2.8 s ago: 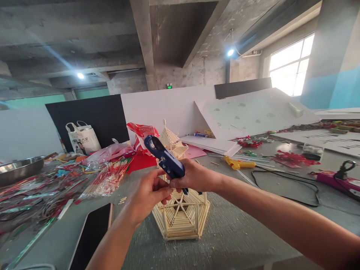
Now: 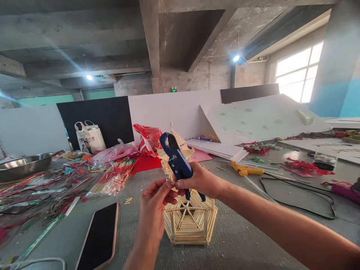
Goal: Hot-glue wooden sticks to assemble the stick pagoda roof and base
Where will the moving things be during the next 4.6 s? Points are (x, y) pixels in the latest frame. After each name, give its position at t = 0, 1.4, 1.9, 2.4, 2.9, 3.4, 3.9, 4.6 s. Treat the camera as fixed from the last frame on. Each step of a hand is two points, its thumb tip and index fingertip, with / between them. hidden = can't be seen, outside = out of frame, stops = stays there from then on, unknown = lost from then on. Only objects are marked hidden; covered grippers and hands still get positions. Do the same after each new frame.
blue cutting pliers: (178, 162) (173, 177) (199, 162) (200, 168) (197, 168) (198, 165) (198, 160) (200, 149)
short wooden stick piece: (171, 181) hidden (169, 167) (178, 159) (175, 157) (176, 155) (178, 150) hidden
left hand: (171, 183)/(172, 183) (177, 192)/(174, 195) (170, 168)/(166, 168) (178, 160)/(174, 161) (176, 158)/(173, 160) (176, 155)/(174, 156) (178, 151)/(178, 152) (182, 141)/(184, 143)
right hand: (175, 186)/(175, 184) (181, 201)/(184, 198) (205, 175)/(208, 175) (203, 181)/(206, 181) (201, 179)/(207, 183) (200, 174)/(208, 179) (196, 172)/(209, 176) (195, 157)/(207, 162)

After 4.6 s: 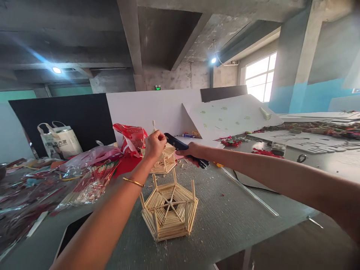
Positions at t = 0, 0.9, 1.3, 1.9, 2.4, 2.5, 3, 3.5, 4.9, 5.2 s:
blue cutting pliers: (180, 146) (193, 156) (198, 160) stops
left hand: (164, 139)/(165, 141) (118, 196)/(115, 200) (136, 186)/(134, 187) (147, 183)/(144, 184) (156, 179)/(154, 180) (156, 179)/(154, 180) (156, 178)/(153, 181) (144, 172)/(144, 170) (144, 168)/(144, 166) (143, 168)/(143, 166)
right hand: (176, 154)/(188, 157) (188, 157)/(188, 162) (194, 160)/(193, 164) stops

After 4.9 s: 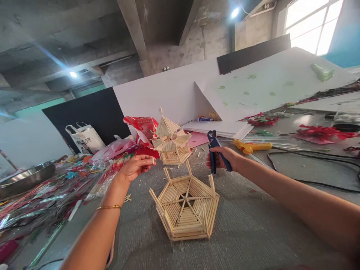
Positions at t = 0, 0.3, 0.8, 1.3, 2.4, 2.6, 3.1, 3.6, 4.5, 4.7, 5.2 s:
blue cutting pliers: (215, 149) (216, 150) (215, 149) (216, 143) (215, 141) (213, 142) (214, 139) (217, 140) (204, 151) (204, 149) (213, 141)
short wooden stick piece: (154, 159) (152, 160) (152, 162) (165, 156) (200, 154) (199, 154) (190, 153) (188, 154) (183, 146) (184, 148) (199, 154)
left hand: (153, 162)/(154, 160) (152, 163)/(153, 161) (154, 167)/(153, 164) (166, 163)/(167, 160) (204, 161)/(198, 157) (204, 162)/(199, 158) (194, 156)/(191, 154) (189, 159)/(187, 156) (182, 149)/(182, 145) (183, 150)/(182, 147) (201, 158)/(196, 155)
right hand: (211, 152)/(210, 154) (211, 152)/(210, 154) (212, 152)/(211, 154) (208, 151)/(210, 151) (205, 156)/(207, 152) (203, 156)/(206, 153) (207, 153)/(209, 150) (212, 151)/(212, 154) (207, 159)/(207, 160) (207, 159)/(208, 159) (203, 154)/(207, 152)

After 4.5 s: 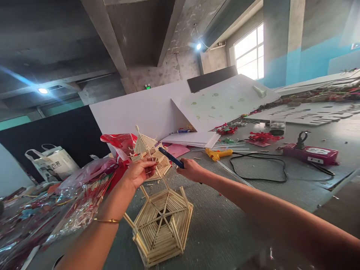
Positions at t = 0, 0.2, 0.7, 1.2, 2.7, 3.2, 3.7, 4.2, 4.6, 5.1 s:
blue cutting pliers: (177, 162) (177, 161) (181, 153) (180, 154) (180, 156) (180, 156) (175, 163) stops
short wooden stick piece: (156, 160) (157, 162) (170, 167) (173, 167) (173, 170) (169, 169) (154, 155) (155, 155) (154, 155) (156, 153)
left hand: (156, 164)/(155, 160) (156, 165)/(155, 162) (171, 170)/(168, 167) (176, 172)/(174, 172) (179, 174)/(175, 176) (171, 171)/(169, 172) (155, 159)/(155, 160) (158, 158)/(154, 154) (157, 158)/(153, 154) (160, 155)/(156, 150)
right hand: (179, 170)/(180, 170) (180, 169)/(181, 170) (173, 166)/(177, 164) (173, 168)/(177, 166) (172, 169)/(176, 166) (176, 167)/(178, 166) (180, 172)/(181, 170) (179, 174)/(179, 174) (179, 175)/(181, 177) (175, 172)/(183, 173)

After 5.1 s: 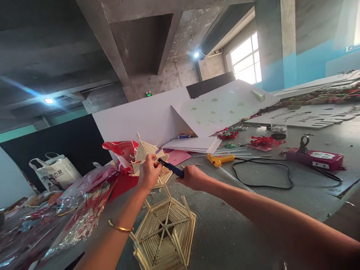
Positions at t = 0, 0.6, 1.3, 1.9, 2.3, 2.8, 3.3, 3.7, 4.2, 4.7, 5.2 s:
blue cutting pliers: (176, 171) (177, 173) (193, 164) (193, 164) (191, 164) (192, 164) (192, 164) (191, 163) (187, 162) (180, 162) (178, 162)
short wooden stick piece: hidden hidden hidden hidden hidden hidden (143, 188) (140, 190) (140, 180) (172, 173) (172, 174)
left hand: (161, 163)/(156, 157) (160, 166)/(158, 158) (127, 208)/(123, 211) (140, 196)/(139, 196) (153, 192)/(151, 193) (153, 194)/(151, 195) (144, 191)/(146, 190) (140, 190)/(142, 191) (142, 183)/(143, 181) (175, 180)/(174, 170) (178, 184)/(178, 176)
right hand: (177, 180)/(185, 181) (176, 181)/(187, 186) (185, 165)/(191, 171) (186, 164)/(191, 170) (186, 166)/(190, 171) (187, 167)/(189, 171) (188, 167)/(189, 171) (187, 167)/(188, 171) (181, 169)/(185, 170) (174, 178)/(176, 174) (174, 179)/(177, 176)

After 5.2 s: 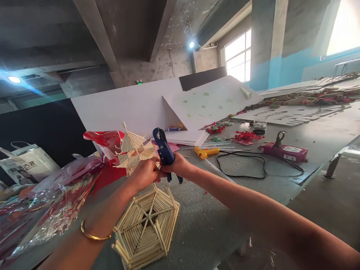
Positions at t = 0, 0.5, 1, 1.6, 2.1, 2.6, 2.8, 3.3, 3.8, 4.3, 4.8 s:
blue cutting pliers: (165, 153) (174, 151) (170, 150) stops
short wooden stick piece: (158, 165) (162, 161) (158, 161) (158, 160) (159, 158) (156, 160) stops
left hand: (163, 175)/(165, 167) (164, 164)/(164, 159) (158, 163)/(159, 163) (159, 157)/(160, 156) (161, 156)/(160, 155) (157, 157)/(157, 158) stops
right hand: (160, 170)/(164, 167) (164, 159)/(163, 156) (159, 166)/(161, 162) (161, 163)/(161, 159) (160, 162)/(161, 160) (161, 164)/(161, 159) stops

